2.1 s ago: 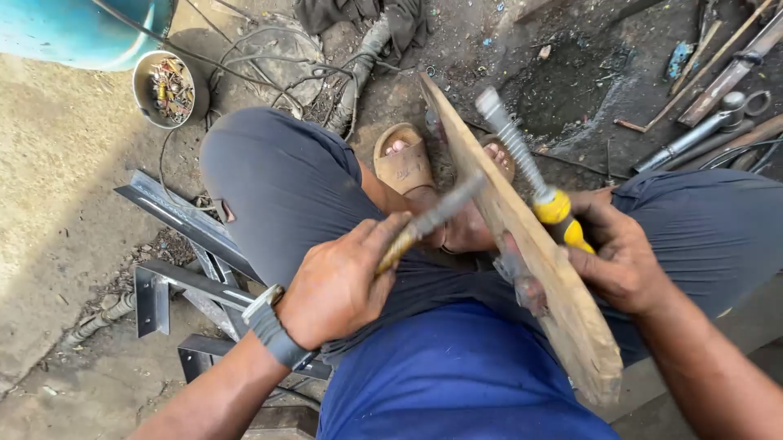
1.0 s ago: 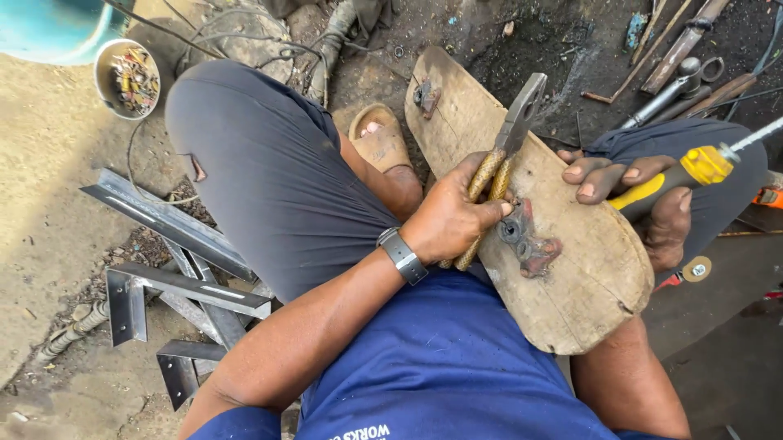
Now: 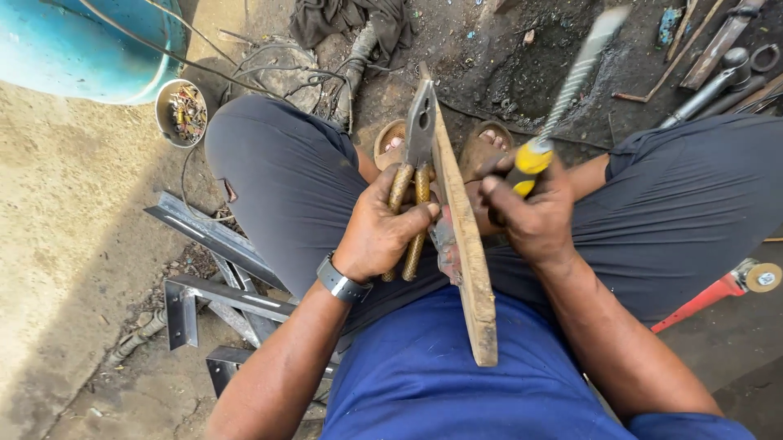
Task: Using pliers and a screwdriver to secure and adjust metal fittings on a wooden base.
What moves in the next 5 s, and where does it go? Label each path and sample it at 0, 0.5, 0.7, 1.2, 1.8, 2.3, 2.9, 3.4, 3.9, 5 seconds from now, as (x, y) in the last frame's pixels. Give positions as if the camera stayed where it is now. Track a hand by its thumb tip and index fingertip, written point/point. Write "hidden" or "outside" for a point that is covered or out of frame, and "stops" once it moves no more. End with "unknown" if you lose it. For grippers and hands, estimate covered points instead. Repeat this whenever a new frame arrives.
wooden board with metal fittings: (460, 226) (457, 219) (460, 220) (493, 212) (495, 211) (495, 214) (481, 217) (483, 219) (484, 219) (426, 220)
yellow-handled pliers: (415, 169) (409, 169) (414, 173) (386, 218) (399, 231) (395, 250) (383, 253) (390, 248) (386, 213) (342, 197)
yellow and black screwdriver: (535, 154) (524, 194) (522, 216) (568, 207) (565, 195) (568, 200) (548, 198) (547, 199) (545, 201) (556, 258)
left hand: (431, 208)/(425, 174) (435, 212)/(426, 176) (438, 213)/(430, 180) (371, 245)/(376, 206) (406, 271)/(393, 254) (389, 285)/(371, 279) (359, 294)/(357, 280) (358, 285)/(360, 267) (349, 226)/(363, 205) (329, 199)/(343, 173)
right hand: (484, 186)/(503, 171) (467, 208)/(494, 204) (462, 208)/(485, 207) (488, 225)/(503, 207) (523, 220)/(526, 199) (545, 218)/(536, 197) (556, 227)/(523, 197) (544, 222)/(524, 201) (533, 223)/(518, 209) (562, 289)/(553, 236)

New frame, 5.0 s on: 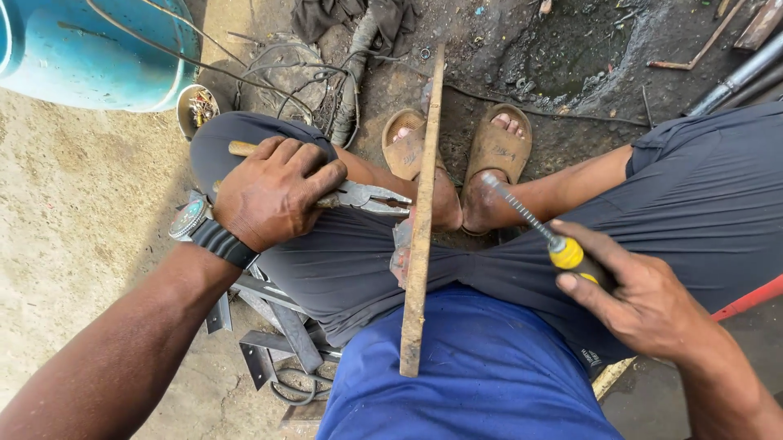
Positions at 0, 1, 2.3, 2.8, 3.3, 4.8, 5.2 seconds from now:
wooden board with metal fittings: (423, 214) (427, 215) (442, 224) (443, 225) (450, 224) (436, 214) (453, 226)
yellow-handled pliers: (336, 193) (340, 199) (348, 207) (347, 208) (349, 211) (351, 199) (351, 210)
yellow and black screwdriver: (565, 253) (537, 260) (566, 242) (569, 235) (576, 245) (561, 243) (570, 256)
left hand: (323, 195)/(336, 168) (326, 200)/(340, 170) (330, 200)/(331, 185) (329, 200)/(331, 185) (333, 198)/(329, 189) (333, 200)/(348, 173) (330, 199)/(331, 190)
right hand: (571, 287)/(563, 229) (556, 286)/(538, 252) (587, 260)/(591, 231) (584, 253)/(592, 219) (593, 266)/(585, 235) (567, 255)/(580, 243) (583, 268)/(589, 268)

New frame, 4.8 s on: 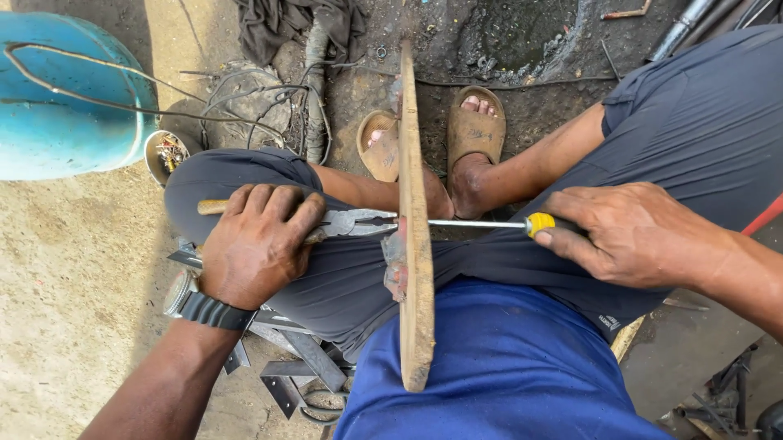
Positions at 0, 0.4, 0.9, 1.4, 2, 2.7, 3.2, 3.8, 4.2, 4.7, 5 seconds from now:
wooden board with metal fittings: (414, 220) (419, 231) (421, 241) (446, 234) (415, 236) (433, 233) (408, 231) (445, 263) stops
yellow-handled pliers: (324, 224) (325, 235) (326, 247) (316, 234) (351, 224) (330, 225) (292, 226) (345, 252) (357, 248) (362, 245) (360, 241)
yellow and black screwdriver: (540, 225) (553, 235) (564, 230) (534, 201) (473, 205) (487, 193) (467, 189) (595, 181) (573, 193) (506, 177) (505, 163)
left hand: (307, 228)/(316, 198) (302, 229)/(301, 219) (309, 238)/(304, 233) (299, 228)/(299, 211) (367, 258)/(377, 236) (359, 245)/(358, 225) (327, 236)/(331, 219) (340, 280)/(341, 233) (341, 271)/(338, 219) (339, 265)/(338, 219) (342, 253)/(341, 196)
right hand: (548, 236)/(558, 221) (567, 245)/(574, 243) (573, 249)/(576, 218) (509, 233)/(501, 221) (448, 238)/(439, 220) (440, 236)/(442, 225) (444, 221)/(441, 215) (513, 216)/(522, 195) (506, 214)/(501, 194) (469, 226)/(465, 220) (474, 211)/(469, 203)

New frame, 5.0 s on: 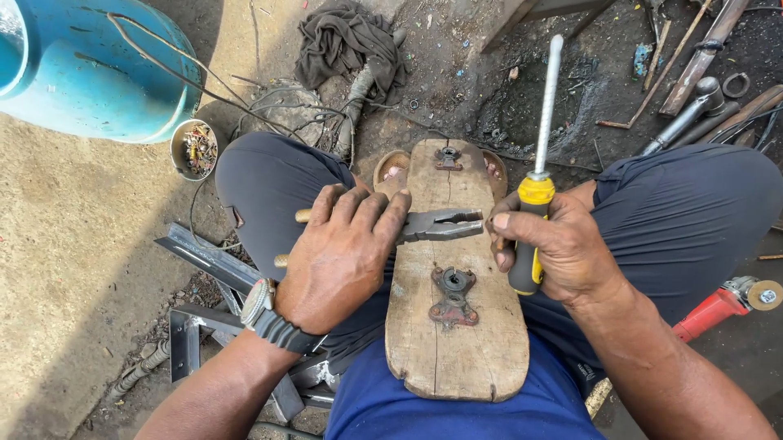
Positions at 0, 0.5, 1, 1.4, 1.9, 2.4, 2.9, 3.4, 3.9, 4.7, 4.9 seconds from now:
yellow-handled pliers: (404, 229) (469, 190) (458, 191) (456, 201) (466, 208) (454, 201) (444, 195) (443, 185) (441, 176) (438, 155) (431, 145)
yellow and black screwdriver: (536, 191) (573, 186) (576, 187) (593, 208) (582, 221) (563, 209) (554, 198) (543, 194) (536, 182) (518, 156) (550, 102)
small rusty bolt: hidden hidden (505, 216) (508, 213) (510, 213) (503, 216) (495, 203) (492, 199) (485, 190) (477, 167) hidden
left hand: (384, 237)/(399, 187) (505, 238)/(514, 199) (492, 211)/(492, 199) (486, 216)/(487, 206) (496, 218)/(495, 201) (492, 220)/(485, 209) (479, 210)/(474, 199) (479, 203)/(473, 197) (477, 195)/(473, 191) (469, 174)/(462, 175) (463, 149)/(459, 141)
right hand: (503, 224)/(499, 219) (529, 217)/(521, 205) (525, 213)/(526, 196) (530, 220)/(531, 211) (525, 211)/(533, 208) (516, 205)/(516, 215) (513, 201)/(510, 209) (496, 208)/(503, 192) (492, 189)/(498, 203) (482, 166)/(487, 180) (513, 105)/(517, 124)

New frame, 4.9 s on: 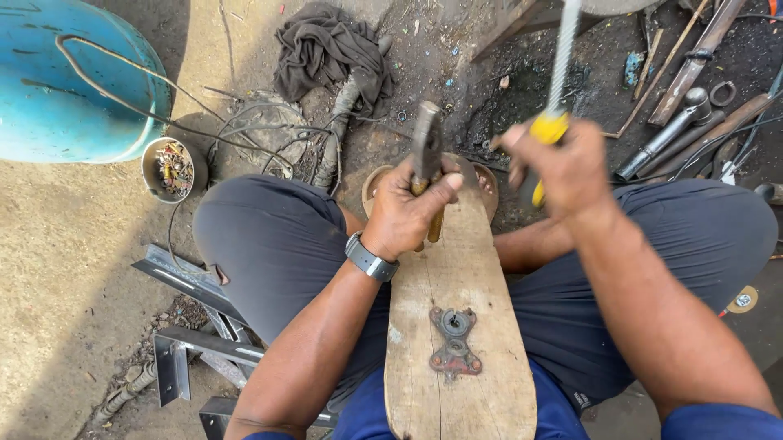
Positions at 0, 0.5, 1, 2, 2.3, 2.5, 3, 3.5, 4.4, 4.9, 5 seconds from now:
wooden board with metal fittings: (455, 306) (450, 298) (452, 302) (468, 220) (613, 267) (616, 263) (615, 249) (628, 261) (533, 302) (514, 314) (509, 315)
yellow-handled pliers: (426, 174) (383, 162) (420, 184) (388, 225) (519, 255) (536, 272) (446, 300) (433, 298) (417, 296) (404, 309) (397, 316)
yellow and black screwdriver: (549, 128) (632, 177) (552, 320) (522, 191) outside outside outside outside (609, 353) (574, 378) (568, 382)
left hand: (459, 178)/(454, 168) (414, 166)/(408, 160) (447, 189)/(434, 185) (429, 232)/(419, 203) (554, 290)/(550, 256) (547, 305)/(553, 252) (461, 330)/(453, 306) (445, 331)/(440, 312) (379, 329)/(379, 313) (341, 343)/(372, 307) (337, 345)/(334, 334)
right hand: (510, 130)/(515, 149) (592, 194)/(593, 173) (524, 342)/(514, 310) (503, 201)/(497, 139) (781, 398)/(707, 220) (736, 343)/(726, 212) (746, 331)/(734, 202) (771, 372)/(755, 236) (574, 432)/(580, 300) outside/(549, 321) outside/(543, 326)

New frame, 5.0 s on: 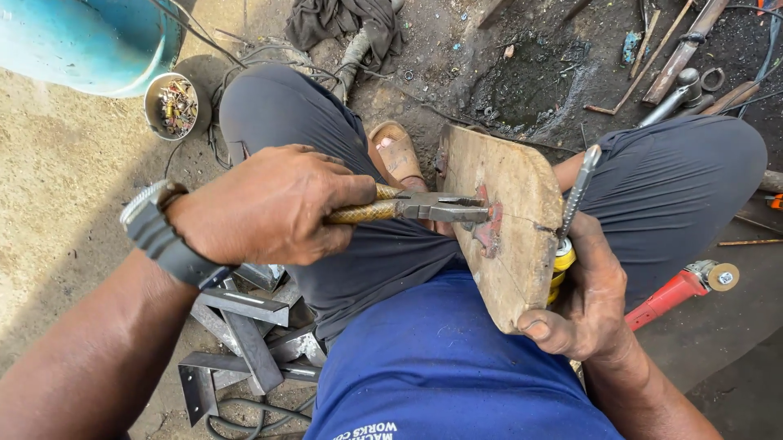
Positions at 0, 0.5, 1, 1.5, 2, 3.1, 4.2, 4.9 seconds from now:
wooden board with metal fittings: (504, 220) (501, 221) (457, 235) (402, 228) (401, 237) (403, 239) (426, 245) (436, 242)
yellow-handled pliers: (399, 205) (396, 213) (367, 220) (310, 235) (314, 245) (321, 250) (337, 259) (339, 256)
yellow and black screwdriver: (562, 253) (558, 256) (489, 273) (502, 260) (525, 261) (548, 249) (564, 268) (582, 250)
left hand: (337, 231)/(335, 218) (337, 242)/(332, 221) (359, 233)/(345, 204) (301, 251)/(312, 207) (297, 257)/(313, 215) (303, 264)/(315, 222) (314, 256)/(313, 242) (313, 249)/(311, 240)
right hand: (524, 322)/(538, 212) (521, 324)/(535, 214) (446, 349)/(471, 222) (497, 288)/(489, 236) (542, 285)/(519, 243) (571, 271)/(535, 221) (593, 298)/(563, 257) (612, 275)/(577, 219)

